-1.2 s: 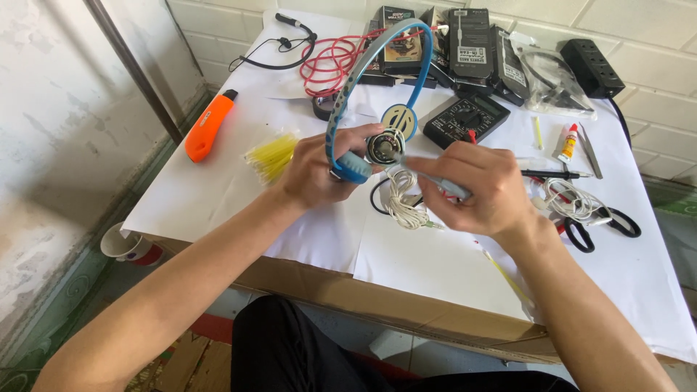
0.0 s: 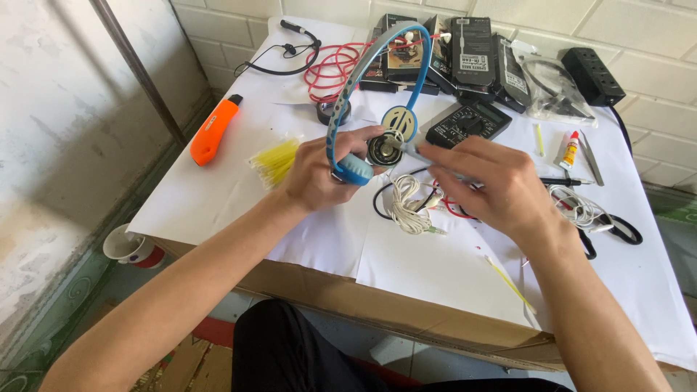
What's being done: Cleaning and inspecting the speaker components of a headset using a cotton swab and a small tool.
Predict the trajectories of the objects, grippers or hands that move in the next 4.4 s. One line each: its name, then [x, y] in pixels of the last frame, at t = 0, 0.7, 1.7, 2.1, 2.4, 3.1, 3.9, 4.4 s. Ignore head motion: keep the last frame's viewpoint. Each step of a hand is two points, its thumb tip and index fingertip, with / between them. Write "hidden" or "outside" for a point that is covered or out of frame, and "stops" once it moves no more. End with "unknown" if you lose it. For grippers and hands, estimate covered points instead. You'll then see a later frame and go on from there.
blue headset: [381, 143] [381, 143] [381, 146] [381, 143] [382, 144] [381, 146] [380, 145] [382, 161]
light blue-gray craft knife: [438, 164] [449, 171] [435, 173] [436, 185] [438, 181] [446, 153] [441, 165] [490, 140]
left hand: [381, 164]/[362, 161] [381, 165]/[373, 152] [379, 169]/[371, 154] [378, 167]/[371, 154] [379, 167]/[368, 159] [375, 167]/[357, 169] [379, 167]/[361, 164] [375, 189]/[361, 167]
right hand: [436, 169]/[424, 152] [449, 173]/[441, 170] [435, 170]/[423, 167] [435, 177]/[424, 178] [428, 187]/[426, 175] [445, 147]/[445, 161] [443, 156]/[443, 161] [500, 135]/[507, 148]

